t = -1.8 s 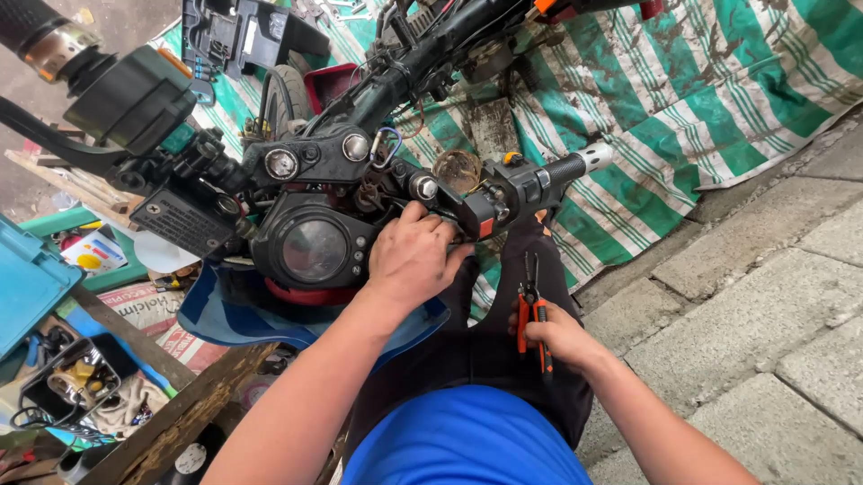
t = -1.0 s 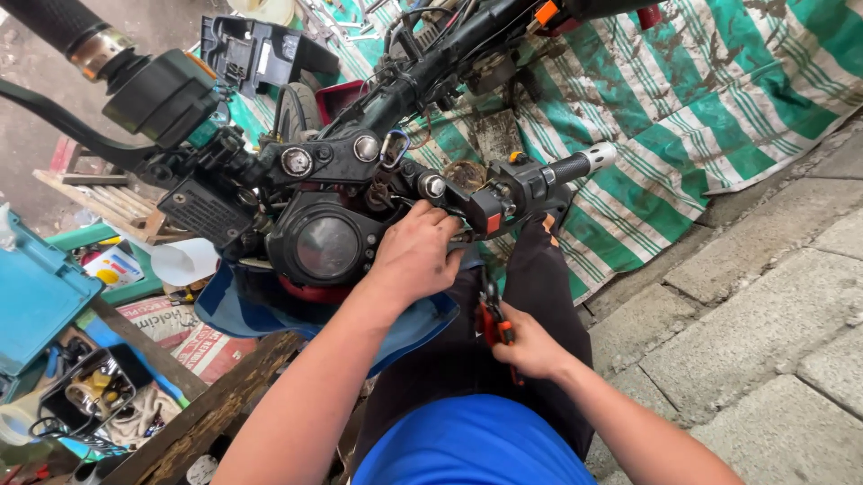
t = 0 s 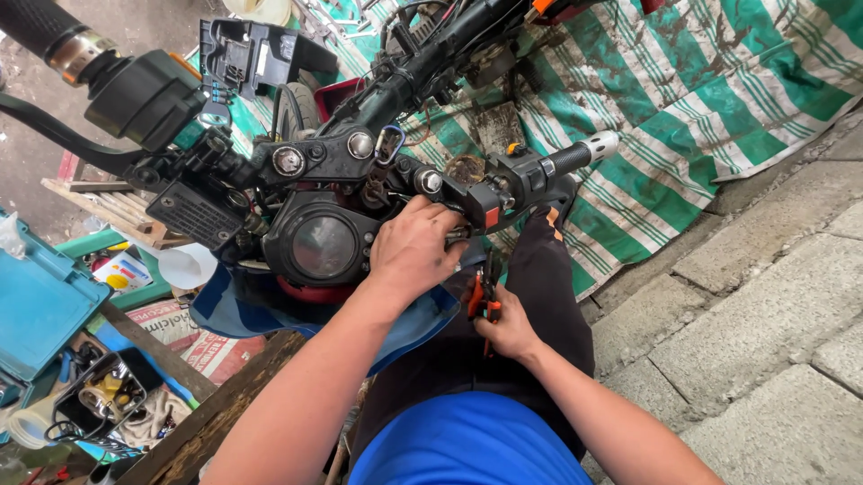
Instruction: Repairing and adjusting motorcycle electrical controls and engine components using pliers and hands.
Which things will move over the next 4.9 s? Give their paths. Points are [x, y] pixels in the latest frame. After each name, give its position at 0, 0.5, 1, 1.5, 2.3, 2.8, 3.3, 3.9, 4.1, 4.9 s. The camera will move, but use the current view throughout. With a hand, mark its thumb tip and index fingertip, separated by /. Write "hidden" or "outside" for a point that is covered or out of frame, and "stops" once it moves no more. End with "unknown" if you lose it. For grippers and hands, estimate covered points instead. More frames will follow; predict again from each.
orange-handled pliers: [485, 296] [499, 292] [503, 291] [478, 296] [454, 271] [455, 273] [458, 276] [461, 281] [471, 294] [527, 314]
right hand: [475, 320]/[471, 298] [491, 317]/[483, 286] [495, 316]/[485, 285] [471, 322]/[467, 301] [439, 273]/[438, 256] [438, 278]/[438, 259] [442, 285]/[443, 272] [439, 289]/[452, 299] [461, 322]/[464, 328] [517, 328]/[506, 313]

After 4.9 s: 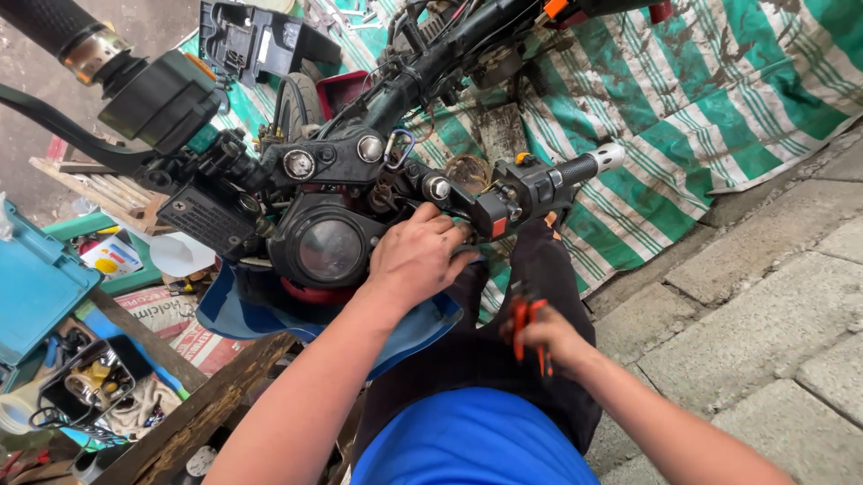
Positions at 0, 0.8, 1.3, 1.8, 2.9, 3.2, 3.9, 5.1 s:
orange-handled pliers: [526, 323] [601, 234] [655, 189] [727, 51] outside outside outside [639, 5]
black clutch lever: [526, 225] [526, 225] [526, 225] hidden [516, 208] [510, 208] [513, 220] [512, 223]
left hand: [472, 256]/[463, 233] [475, 249]/[466, 236] [481, 259]/[467, 250] [599, 205]/[567, 231] [544, 145]/[556, 185] [538, 150]/[552, 177] [539, 163]/[539, 206] [538, 167]/[543, 208]
right hand: [515, 337]/[505, 321] [581, 259]/[571, 223] [620, 226]/[651, 183] [714, 86]/[738, 48] outside outside outside outside/[590, 1]

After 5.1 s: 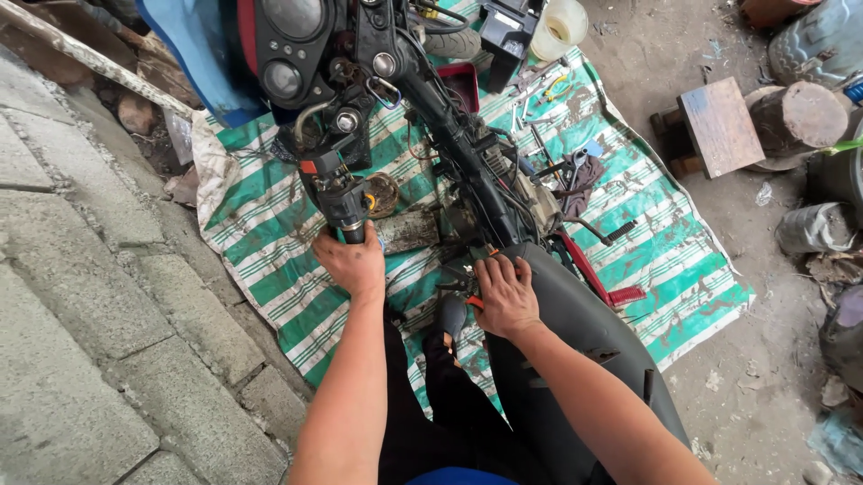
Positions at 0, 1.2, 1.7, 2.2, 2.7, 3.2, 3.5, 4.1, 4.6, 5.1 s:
black clutch lever: [313, 197] [324, 196] [320, 199] [324, 195] [336, 198] [326, 197] [332, 198] [316, 201] stops
left hand: [364, 227]/[327, 227] [377, 224]/[347, 229] [334, 216]/[333, 211] [374, 219]/[323, 219] [381, 225]/[353, 236] [379, 231]/[327, 223] [383, 229]/[352, 235] [370, 233]/[341, 235] [378, 232]/[338, 237] [376, 229]/[331, 229]

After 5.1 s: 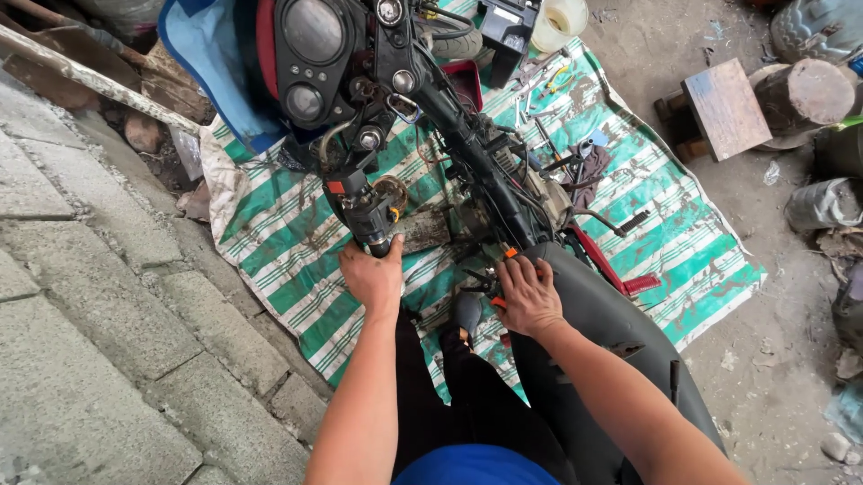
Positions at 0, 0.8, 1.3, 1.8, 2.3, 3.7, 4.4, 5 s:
orange-handled pliers: [492, 292] [492, 290] [495, 292] [464, 291] [428, 326] [238, 199] [233, 192] [244, 219]
black clutch lever: [336, 214] [336, 211] [341, 222] [341, 239] [345, 240] [344, 217] stops
left hand: [400, 239]/[356, 242] [404, 239]/[369, 248] [316, 212]/[316, 196] [334, 205]/[341, 203] [337, 215]/[349, 209] [224, 208]/[273, 208] [213, 201]/[256, 208] [228, 225]/[263, 235]
right hand: [502, 311]/[499, 263] [501, 310]/[500, 264] [500, 312]/[501, 265] [446, 306]/[479, 283] [408, 321]/[435, 318] [354, 250]/[401, 245] [366, 254]/[402, 246] [385, 256]/[395, 251]

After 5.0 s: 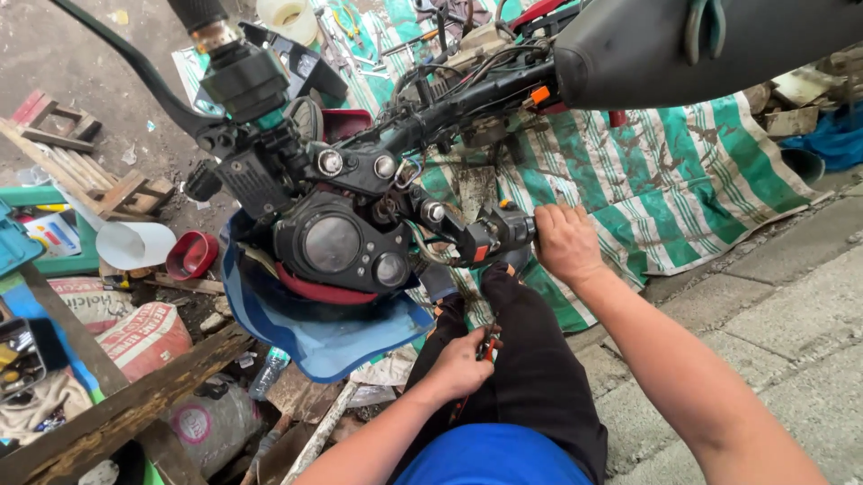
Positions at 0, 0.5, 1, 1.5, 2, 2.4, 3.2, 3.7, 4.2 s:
orange-handled pliers: [485, 350] [537, 320] [530, 348] [490, 347] [496, 318] [497, 313] [459, 318] [437, 294] [439, 307]
left hand: [492, 365]/[500, 337] [564, 329]/[529, 286] [444, 269]/[451, 266] [452, 267]/[437, 265] [453, 262]/[444, 256] stops
right hand: [542, 225]/[539, 214] [515, 403]/[520, 332] [534, 395]/[511, 342] [501, 383]/[471, 355] [508, 329]/[472, 342] [510, 322]/[475, 340] [449, 351]/[446, 351] [422, 311]/[424, 314] [426, 314]/[421, 307]

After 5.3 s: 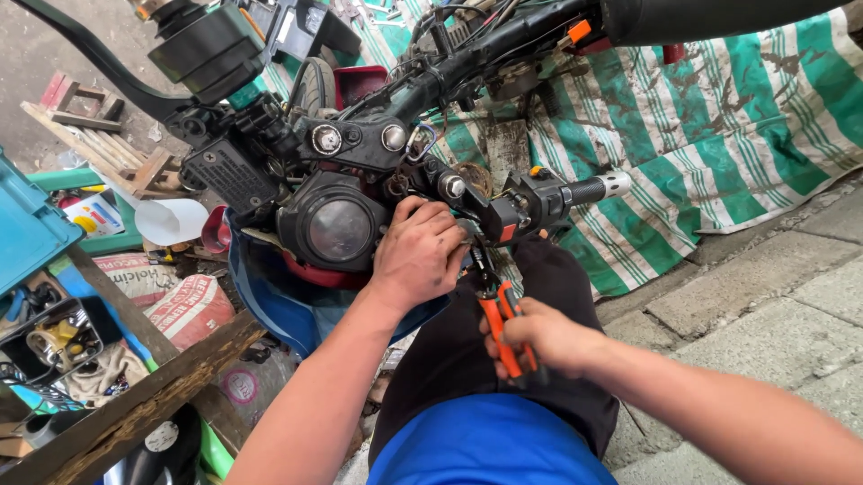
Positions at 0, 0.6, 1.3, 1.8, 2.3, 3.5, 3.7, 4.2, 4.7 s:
orange-handled pliers: [500, 315] [505, 321] [477, 313] [486, 317] [470, 305] [456, 292] [456, 295] [457, 299] [461, 302]
right hand: [496, 337]/[485, 338] [511, 358]/[500, 328] [475, 348]/[465, 303] [482, 351]/[476, 303] [462, 340]/[456, 312] [436, 295]/[441, 308] [439, 297]/[442, 311] [438, 306]/[438, 309] [447, 324]/[449, 323]

